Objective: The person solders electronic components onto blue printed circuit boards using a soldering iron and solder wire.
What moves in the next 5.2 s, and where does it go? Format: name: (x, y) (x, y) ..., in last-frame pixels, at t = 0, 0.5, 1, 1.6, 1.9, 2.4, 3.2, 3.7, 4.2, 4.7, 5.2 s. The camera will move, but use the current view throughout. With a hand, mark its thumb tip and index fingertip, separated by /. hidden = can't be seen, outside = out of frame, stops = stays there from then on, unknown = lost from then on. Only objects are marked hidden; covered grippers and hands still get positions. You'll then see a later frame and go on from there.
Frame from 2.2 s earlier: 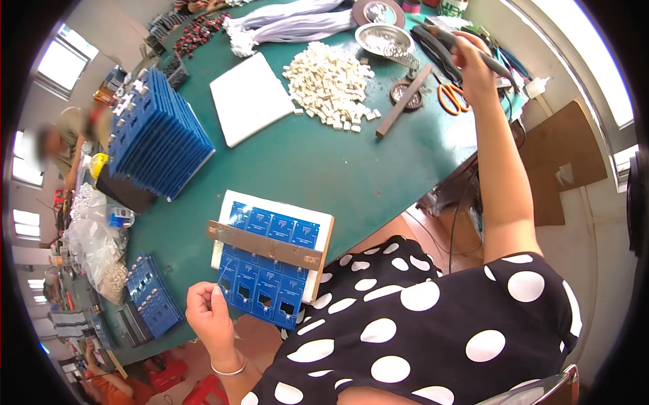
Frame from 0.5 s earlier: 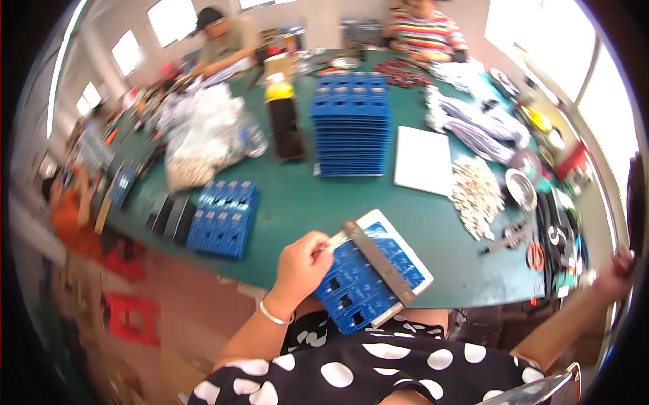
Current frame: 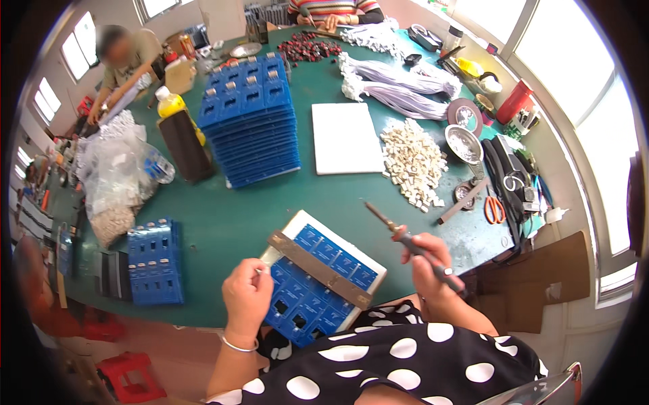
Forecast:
grey and red soldering iron: (414, 246) (389, 274) (374, 268) (365, 267) (365, 271) (410, 254) (406, 251) (405, 249) (404, 250) (406, 250) (413, 237)
thin solder wire: (271, 263) (271, 272) (296, 282) (325, 293) (343, 299) (239, 292) (249, 285) (251, 284) stops
left hand: (265, 271)/(262, 269) (265, 280)/(263, 278) (334, 307)/(329, 307) (340, 309)/(332, 308) (330, 307)/(329, 303) (235, 302)/(233, 299) (246, 299)/(242, 295) (247, 298)/(245, 294) (247, 299)/(244, 294) (247, 298)/(244, 294) (253, 293)/(251, 294)
right hand: (414, 260)/(414, 238) (388, 287)/(386, 267) (365, 306)/(375, 269) (358, 294)/(366, 277) (357, 294)/(358, 286) (402, 267)/(403, 249) (400, 262)/(397, 243) (401, 261)/(398, 243) (400, 261)/(398, 243) (400, 259)/(398, 240) (412, 240)/(407, 225)

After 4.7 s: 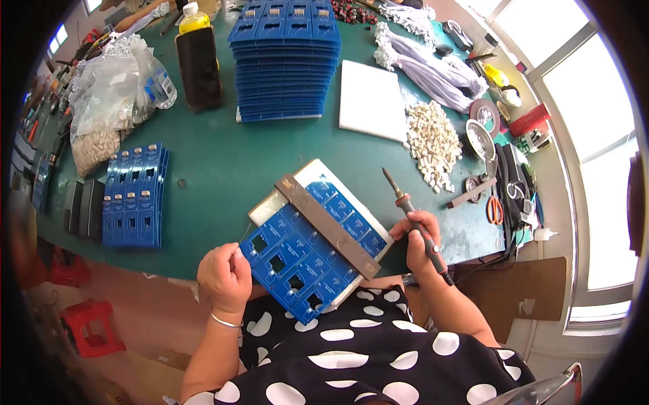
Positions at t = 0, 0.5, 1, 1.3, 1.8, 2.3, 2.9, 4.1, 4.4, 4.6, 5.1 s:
grey and red soldering iron: (418, 225) (424, 215) (425, 216) (424, 220) (421, 223) (423, 219) (421, 212) stops
thin solder wire: (244, 233) (250, 233) (252, 232) (251, 232) (251, 233) (251, 233) hidden (209, 215) stops
left hand: (236, 249)/(234, 244) (245, 244)/(243, 245) (246, 243)/(245, 244) (247, 245)/(244, 246) (244, 246)/(243, 246) (245, 247)/(243, 246) (181, 233)/(182, 235) (208, 232)/(205, 232) stops
right hand: (411, 232)/(410, 214) (423, 217)/(419, 201) (424, 219)/(419, 203) (423, 221)/(420, 205) (415, 228)/(414, 211) (421, 222)/(416, 206) (423, 216)/(419, 200) (425, 215)/(420, 198) (426, 213)/(420, 197) (427, 213)/(422, 198) (422, 216)/(419, 203)

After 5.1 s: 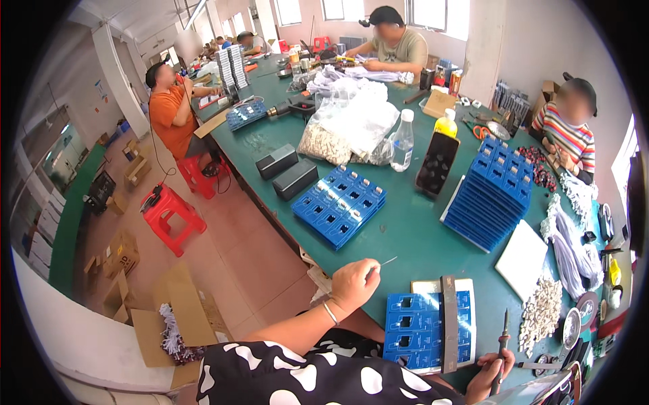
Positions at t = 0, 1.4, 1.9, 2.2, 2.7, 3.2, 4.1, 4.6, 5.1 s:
grey and red soldering iron: (502, 354) (499, 356) (502, 362) (494, 348) (470, 347) (470, 344) (478, 340) (479, 345) (458, 347)
thin solder wire: (387, 261) (387, 262) (385, 283) (436, 355) (442, 353) (447, 352) (431, 347) (425, 349) (427, 363)
left hand: (375, 271)/(376, 268) (373, 272)/(374, 269) (373, 287)/(377, 284) (412, 349)/(423, 344) (434, 356)/(437, 352) (433, 351)/(433, 345) (406, 343)/(404, 344) (394, 340)/(393, 346) (409, 359)/(414, 357)
right hand: (499, 359)/(503, 350) (495, 361)/(501, 350) (497, 369)/(508, 356) (475, 375)/(491, 356) (449, 361)/(461, 356) (456, 353)/(461, 351) (464, 351)/(469, 350) (466, 356)/(471, 353) (450, 364)/(452, 360)

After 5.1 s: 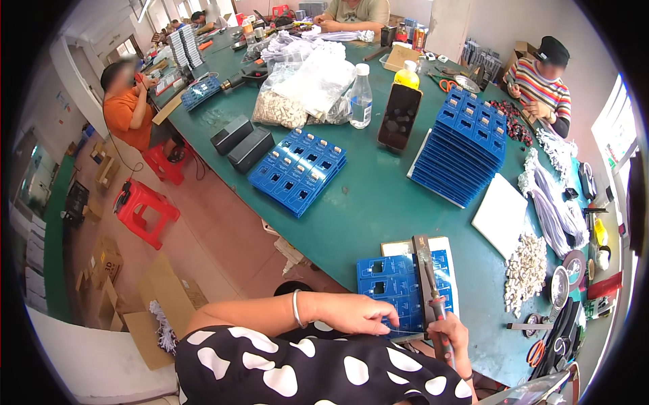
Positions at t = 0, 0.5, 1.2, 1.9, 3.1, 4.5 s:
grey and red soldering iron: (439, 312) (450, 309) (519, 353) (526, 367) (542, 310) hidden
thin solder wire: (408, 331) (420, 325) (378, 277) (387, 287) (391, 260) (390, 266)
left hand: (388, 329)/(393, 325) (407, 324)/(404, 319) (368, 281)/(371, 278) (378, 285)/(381, 282) (382, 268)/(378, 266) (380, 267)/(381, 264)
right hand: (433, 329)/(434, 327) (439, 327)/(442, 322) (523, 357)/(526, 344) (529, 368)/(534, 364) (544, 326)/(548, 312) unknown

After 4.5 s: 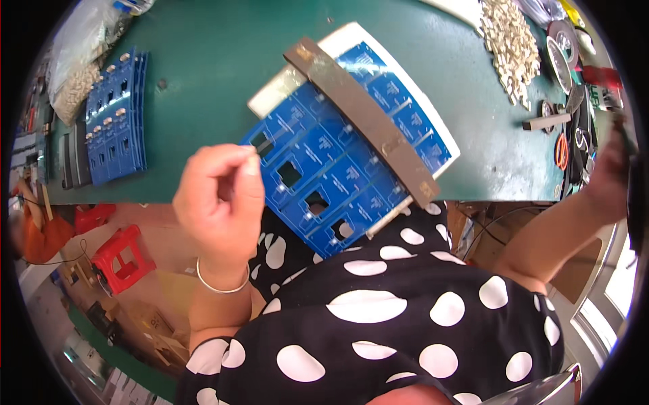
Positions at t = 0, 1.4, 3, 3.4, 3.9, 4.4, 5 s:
grey and red soldering iron: hidden (524, 114) (423, 195) (425, 194) (427, 196) (425, 195) (455, 230)
thin solder wire: (266, 143) hidden (315, 169) (318, 165) (323, 169) (321, 166) (347, 196)
left hand: (250, 159)/(244, 155) outside/(132, 383) (292, 188)/(293, 187) (296, 182)/(297, 183) (301, 181)/(304, 181) (297, 180)/(301, 181) (322, 208)/(327, 212)

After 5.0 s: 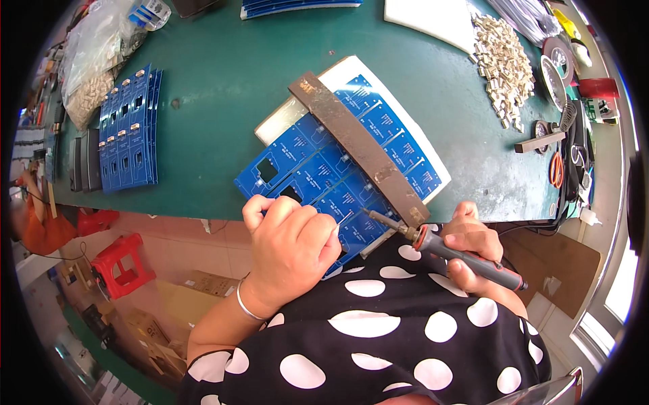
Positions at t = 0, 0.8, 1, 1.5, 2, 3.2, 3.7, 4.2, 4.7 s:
grey and red soldering iron: (444, 250) (436, 244) (449, 250) (476, 56) (440, 5) (467, 133) (463, 132) (459, 122) (460, 121)
thin solder wire: (345, 219) (345, 213) (338, 220) (433, 65) (340, 40) (359, 105) (358, 104) (351, 97) (354, 100)
left hand: (322, 229)/(327, 232) (326, 221)/(329, 226) (316, 224)/(316, 227) (405, 71)/(403, 65) (309, 58)/(301, 57) (329, 124)/(331, 125) (329, 121)/(331, 122) (325, 113)/(328, 115) (331, 115)/(333, 117)
right hand: (450, 268)/(453, 242) (441, 260)/(441, 237) (455, 263)/(454, 237) (445, 79)/(451, 32) (425, 30)/(417, 2) (471, 129)/(453, 119) (464, 129)/(449, 119) (460, 121)/(447, 111) (462, 119)/(448, 112)

